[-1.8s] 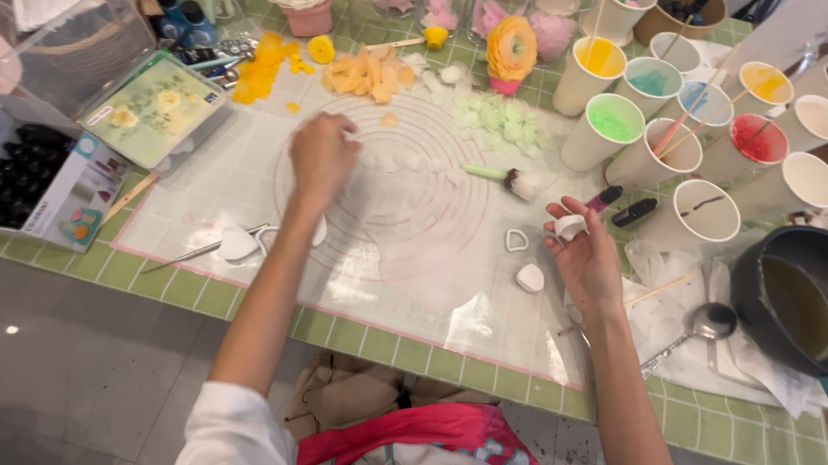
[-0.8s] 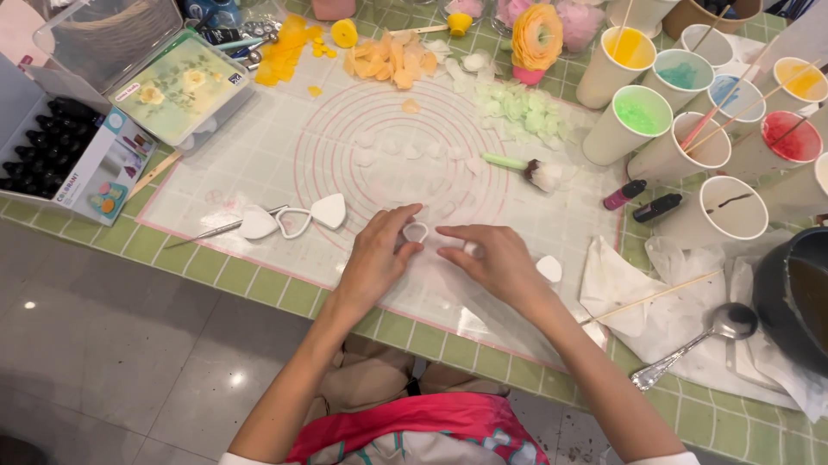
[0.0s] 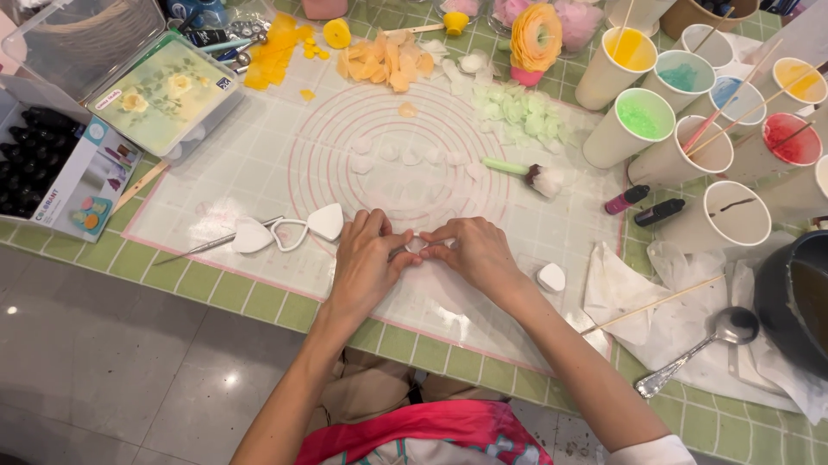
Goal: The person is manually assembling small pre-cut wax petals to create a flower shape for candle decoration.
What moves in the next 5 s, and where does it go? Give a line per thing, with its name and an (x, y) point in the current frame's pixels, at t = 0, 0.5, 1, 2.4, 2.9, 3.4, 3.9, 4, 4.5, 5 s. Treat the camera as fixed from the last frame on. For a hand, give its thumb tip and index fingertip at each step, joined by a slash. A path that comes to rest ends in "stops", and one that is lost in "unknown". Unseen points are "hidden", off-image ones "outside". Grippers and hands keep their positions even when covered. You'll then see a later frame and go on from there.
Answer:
white petal-shaped ring cutter: (415, 244) (415, 243) (420, 245) (411, 251) (431, 215) (501, 246) (540, 229) (541, 217) (567, 263) (567, 263)
white concave petal mold half: hidden hidden hidden hidden (482, 251) (552, 287) (610, 274) (619, 277) (625, 268) (575, 239)
thin translucent white wax petal: hidden hidden hidden hidden hidden (503, 252) (540, 234) (549, 234) (593, 230) (579, 237)
left hand: (417, 263)/(412, 234) (422, 262)/(409, 239) (414, 259)/(417, 238) (408, 262)/(407, 252) (430, 225)/(438, 218) (509, 252)/(514, 253) (538, 218)/(549, 220) (533, 212)/(549, 208) (592, 225)/(588, 226) (579, 235)/(569, 233)
right hand: (426, 252)/(425, 239) (426, 253)/(426, 240) (441, 271)/(444, 234) (438, 278)/(440, 239) (445, 264)/(450, 215) (506, 272)/(505, 247) (574, 260)/(564, 258) (597, 256)/(586, 252) (605, 246)/(593, 245) (602, 242)/(572, 223)

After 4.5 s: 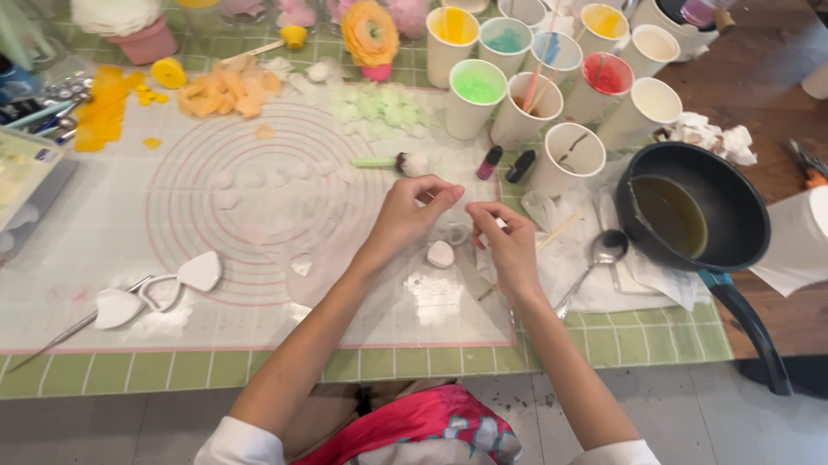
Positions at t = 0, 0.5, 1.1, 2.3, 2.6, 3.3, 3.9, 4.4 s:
white concave petal mold half: (498, 225) (449, 211) (447, 211) (463, 214) (462, 211) (452, 210) (458, 220) (480, 220)
white domed petal mold half: (440, 254) (440, 254) (440, 254) (457, 210) (459, 205) (452, 206) (454, 218) (454, 261)
thin translucent white wax petal: (462, 199) (448, 209) (445, 210) hidden hidden hidden hidden (446, 227)
left hand: (458, 195)/(457, 196) (446, 207)/(439, 208) (445, 208)/(431, 202) (461, 213)/(452, 204) (463, 212)/(450, 181) (448, 205)/(452, 198) (447, 205)/(445, 206) (440, 235)/(444, 226)
right hand: (475, 210)/(468, 211) (470, 207)/(444, 197) (464, 207)/(441, 196) (483, 204)/(458, 193) (473, 209)/(458, 194) (456, 210)/(448, 201) (463, 223)/(453, 203) (498, 219)/(475, 209)

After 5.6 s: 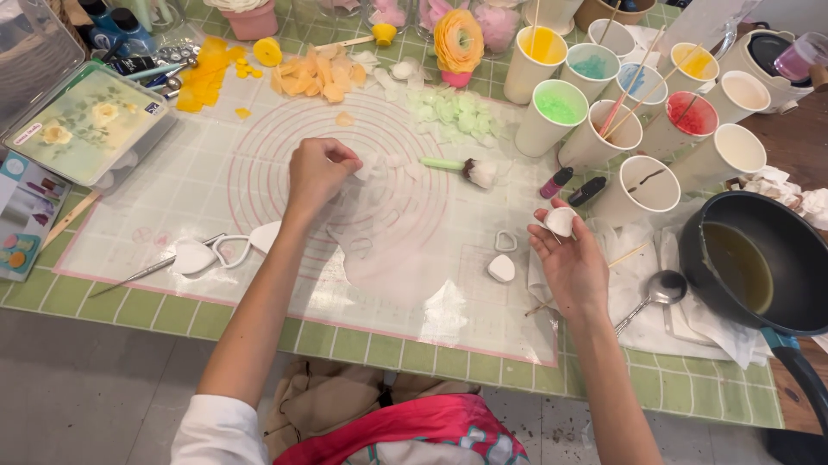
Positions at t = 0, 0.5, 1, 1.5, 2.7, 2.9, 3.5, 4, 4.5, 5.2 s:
white petal-shaped ring cutter: (506, 242) (506, 242) (504, 228) (389, 234) (389, 240) (389, 241) (398, 241) (400, 243) (394, 250) (427, 225)
white concave petal mold half: (559, 221) (556, 223) (558, 226) (471, 242) hidden hidden hidden hidden hidden hidden
left hand: (354, 162)/(351, 160) (459, 207)/(464, 196) (505, 237)/(514, 228) (383, 241)/(379, 236) (381, 250)/(381, 238) (381, 247)/(379, 239) (403, 260)/(397, 242) (402, 256)/(400, 238) (394, 257)/(401, 234) (426, 225)/(432, 208)
right hand: (579, 218)/(554, 201) (574, 217)/(549, 201) (580, 216)/(552, 208) (441, 242)/(440, 225) (393, 254)/(395, 240) (393, 254)/(398, 244) (411, 270)/(408, 231) (411, 272)/(410, 235) (411, 271)/(409, 235) (436, 248)/(438, 209)

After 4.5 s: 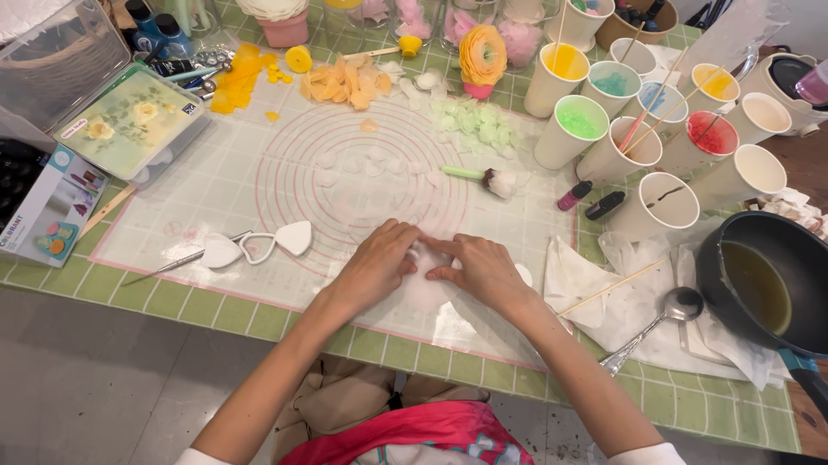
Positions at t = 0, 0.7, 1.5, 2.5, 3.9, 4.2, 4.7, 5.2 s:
white petal-shaped ring cutter: (413, 257) (447, 234) (501, 238) (503, 251) stops
white concave petal mold half: hidden hidden (543, 263) (533, 240) (574, 234) (563, 236) (541, 230) (544, 230)
white domed petal mold half: (523, 274) (523, 274) (523, 274) (523, 274) (516, 276) (519, 270) (540, 227) (541, 226)
thin translucent white wax petal: hidden (447, 236) (505, 240) (531, 232) (574, 233) (563, 235) hidden hidden
left hand: (412, 264)/(420, 241) (446, 234)/(452, 218) (503, 233)/(503, 234) (524, 221)/(523, 221) (506, 264)/(520, 249) (509, 290)/(518, 267) (543, 250)/(540, 214) (544, 246)/(543, 204)
right hand: (427, 279)/(427, 243) (454, 257)/(459, 219) (512, 252)/(509, 240) (561, 232)/(527, 229) (598, 236)/(581, 217) (585, 239)/(564, 224) (566, 234)/(539, 215) (551, 230)/(535, 212)

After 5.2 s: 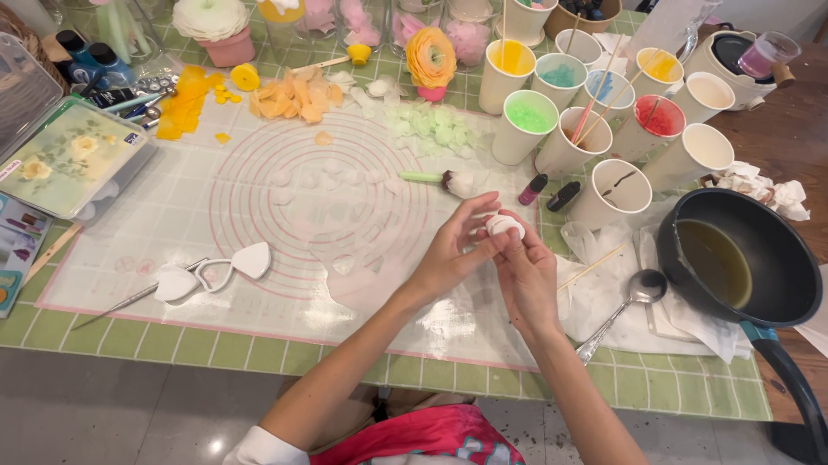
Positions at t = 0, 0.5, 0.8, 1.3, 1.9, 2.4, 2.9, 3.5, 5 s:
white petal-shaped ring cutter: (470, 254) (470, 254) (470, 254) (470, 254) (470, 254) (470, 254) (470, 254) (470, 254) (262, 229)
white concave petal mold half: (506, 230) (488, 233) (483, 234) (502, 240) (519, 249) (508, 252) (492, 253) (542, 258) (469, 231)
white domed petal mold half: (502, 226) (488, 229) (481, 231) (480, 243) (462, 258) (470, 287) stops
thin translucent white wax petal: hidden hidden hidden hidden (517, 247) (502, 252) (458, 239) (360, 163) hidden
left hand: (506, 247)/(502, 205) (484, 227)/(490, 219) (477, 221)/(485, 215) (477, 230)/(481, 225) (497, 252)/(501, 238) (498, 270)/(494, 248) (454, 239)/(457, 238) (359, 161)/(358, 157) (256, 218)/(254, 215)
right hand: (513, 229)/(497, 212) (493, 231)/(485, 217) (492, 231)/(477, 215) (512, 242)/(498, 224) (538, 253)/(516, 234) (512, 257)/(506, 246) (502, 258)/(492, 244) (516, 239)/(522, 255) (457, 231)/(451, 227)

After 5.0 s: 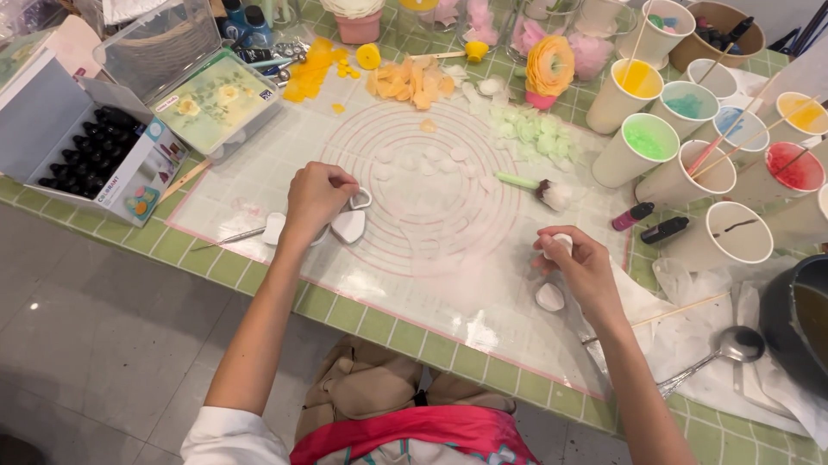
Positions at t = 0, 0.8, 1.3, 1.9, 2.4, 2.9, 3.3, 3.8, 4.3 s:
white petal-shaped ring cutter: (360, 198) (359, 187) (358, 199) (455, 222) (486, 239) (483, 234) (483, 232) (484, 236) (492, 240)
white concave petal mold half: (559, 244) (569, 244) (575, 251) (563, 253) (528, 260) hidden hidden hidden hidden
left hand: (354, 187)/(353, 184) (377, 188)/(378, 183) (349, 184)/(354, 172) (462, 232)/(453, 217) (491, 247)/(484, 231) (476, 241)/(478, 227) (476, 236)/(473, 231) (484, 246)/(476, 234) (483, 252)/(491, 236)
right hand: (547, 242)/(540, 236) (567, 240)/(561, 221) (586, 239)/(568, 233) (542, 248)/(540, 244) (498, 263)/(498, 233) (484, 245)/(489, 228) (483, 245)/(489, 235) (496, 255)/(502, 225) (504, 270)/(511, 238)

